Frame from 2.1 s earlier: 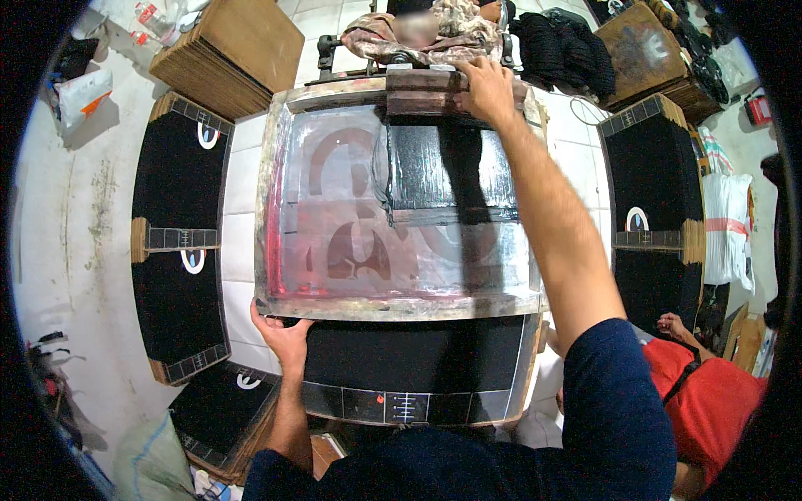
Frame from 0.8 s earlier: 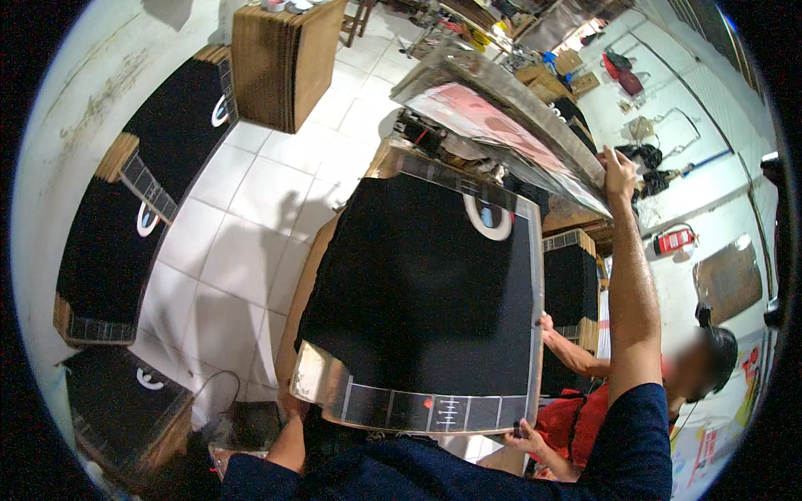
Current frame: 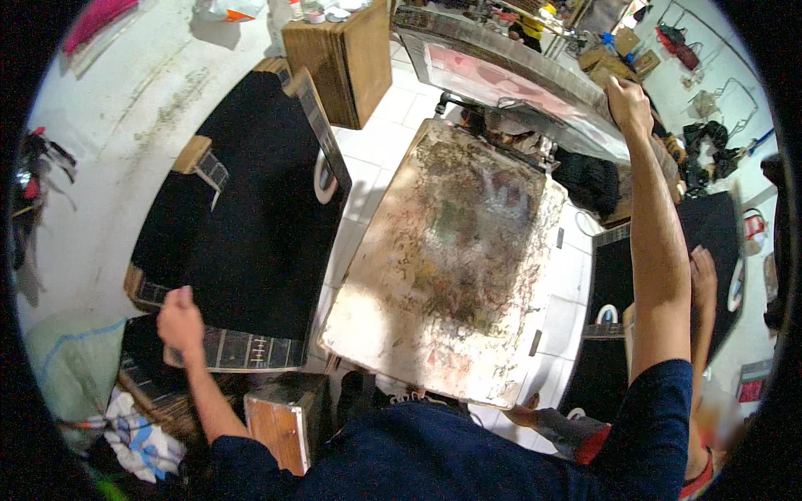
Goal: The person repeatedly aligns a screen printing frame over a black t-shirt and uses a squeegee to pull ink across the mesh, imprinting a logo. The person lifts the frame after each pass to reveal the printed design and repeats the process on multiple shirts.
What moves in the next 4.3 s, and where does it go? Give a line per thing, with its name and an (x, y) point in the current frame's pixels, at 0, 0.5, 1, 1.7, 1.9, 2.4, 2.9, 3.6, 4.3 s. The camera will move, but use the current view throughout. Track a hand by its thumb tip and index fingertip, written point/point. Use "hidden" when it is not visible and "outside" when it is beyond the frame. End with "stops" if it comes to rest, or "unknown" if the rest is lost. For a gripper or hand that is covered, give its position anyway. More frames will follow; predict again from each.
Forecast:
wooden screen printing frame: (533, 94) (522, 91) (521, 111) (529, 93) (518, 88) (538, 122) (463, 218) (453, 225) (458, 222)
wooden squeegee: hidden hidden hidden hidden hidden hidden (530, 164) (518, 169) (513, 213)
board with black t-shirt: (261, 232) (206, 290) (413, 268) (447, 274) (448, 273) (425, 344) stops
left hand: (184, 289)/(181, 297) (121, 423)/(127, 421) (297, 307)/(289, 323) (341, 314)/(315, 306) (340, 311)/(310, 296) (359, 248)/(334, 226) (343, 225)/(348, 240) (376, 280)/(329, 242) (380, 281)/(333, 240)
right hand: (610, 78)/(616, 84) (597, 66)/(608, 71) (601, 96)/(605, 99) (613, 69)/(619, 79) (613, 62)/(626, 79) (599, 109)/(601, 115) (504, 250)/(517, 236) (518, 177)/(518, 164) (514, 226)/(514, 214)

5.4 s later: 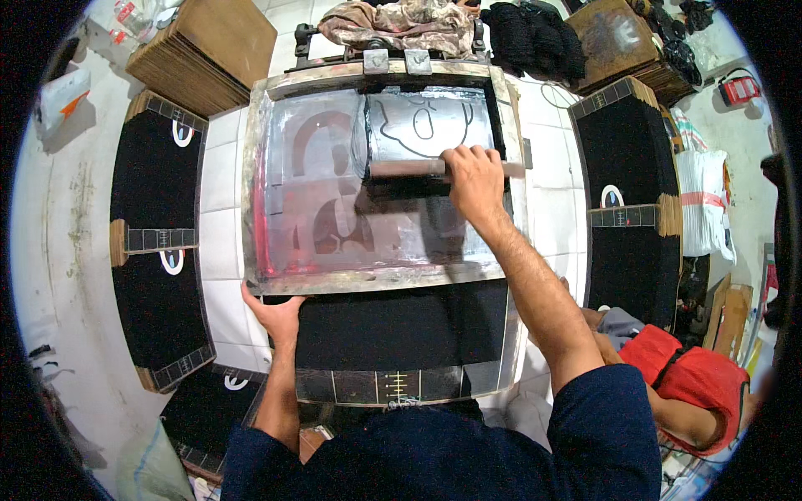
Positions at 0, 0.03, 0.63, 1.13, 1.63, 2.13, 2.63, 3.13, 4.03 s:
wooden screen printing frame: (380, 182) (380, 181) (379, 179) (377, 175) (341, 83) outside (372, 11) (328, 16) (357, 41)
wooden squeegee: (441, 170) (443, 163) (435, 119) (429, 72) (429, 72) hidden hidden hidden hidden
board with black t-shirt: (399, 336) (399, 336) (399, 336) (399, 336) (399, 336) (415, 222) (428, 233) (578, 138) (578, 138)
board with black t-shirt: hidden hidden hidden hidden hidden hidden hidden (182, 299) (164, 311)
left hand: (304, 288)/(243, 279) (303, 289)/(243, 279) (304, 289)/(245, 276) (305, 286)/(243, 271) (220, 233)/(195, 226) (322, 347)/(326, 352) (308, 338)/(309, 341) (140, 380)/(139, 380) (108, 397)/(111, 391)
right hand: (457, 171)/(448, 162) (457, 166)/(448, 155) (449, 126)/(441, 105) (459, 159)/(474, 137) (547, 11)/(568, 17) outside outside outside outside

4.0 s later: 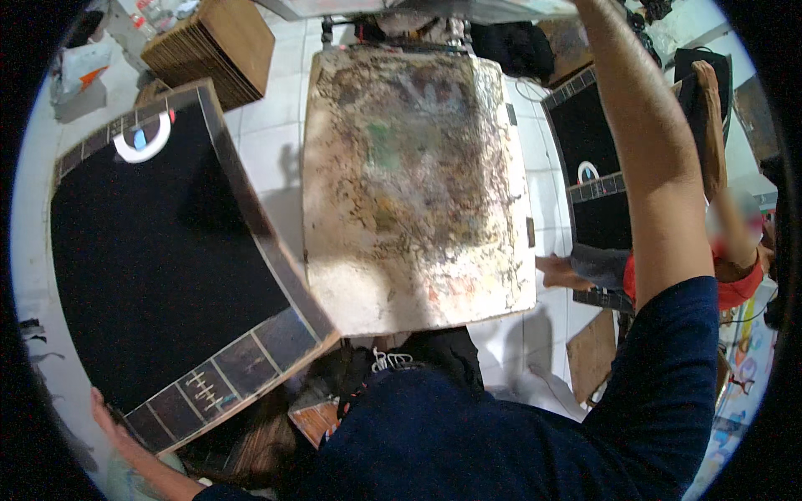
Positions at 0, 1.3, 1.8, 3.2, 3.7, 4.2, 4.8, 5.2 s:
wooden screen printing frame: (420, 8) outside outside (390, 151) (393, 146) stops
wooden squeegee: hidden hidden hidden (431, 60) (439, 90) (444, 106) (448, 107) (450, 113)
board with black t-shirt: (175, 269) (404, 204) (408, 193) (421, 267) stops
left hand: (95, 383)/(99, 378) (312, 292)/(282, 284) (309, 275)/(276, 269) (335, 248)/(266, 238) (340, 245)/(268, 237) (337, 246)/(268, 238) (322, 235)/(268, 227) (325, 236)/(269, 226)
right hand: outside outside outside (435, 70)/(433, 57) (448, 101)/(444, 88) (454, 116)/(447, 102) (458, 115)/(451, 102) (460, 127)/(453, 109)

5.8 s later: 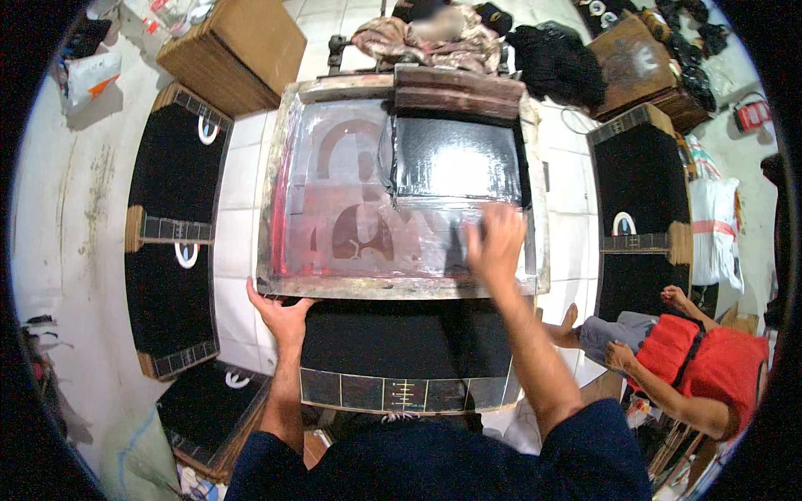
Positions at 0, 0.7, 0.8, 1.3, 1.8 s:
wooden screen printing frame: (401, 190) (390, 14) (417, 3) (424, 13) (322, 44)
board with black t-shirt: (403, 344) (419, 248) (420, 242) (404, 267) (457, 289)
left hand: (314, 292)/(253, 275) (315, 331)/(320, 333) (334, 347)/(338, 348) (336, 351)/(338, 352) (186, 323)/(183, 324)
right hand: (469, 218)/(484, 196) outside outside outside outside

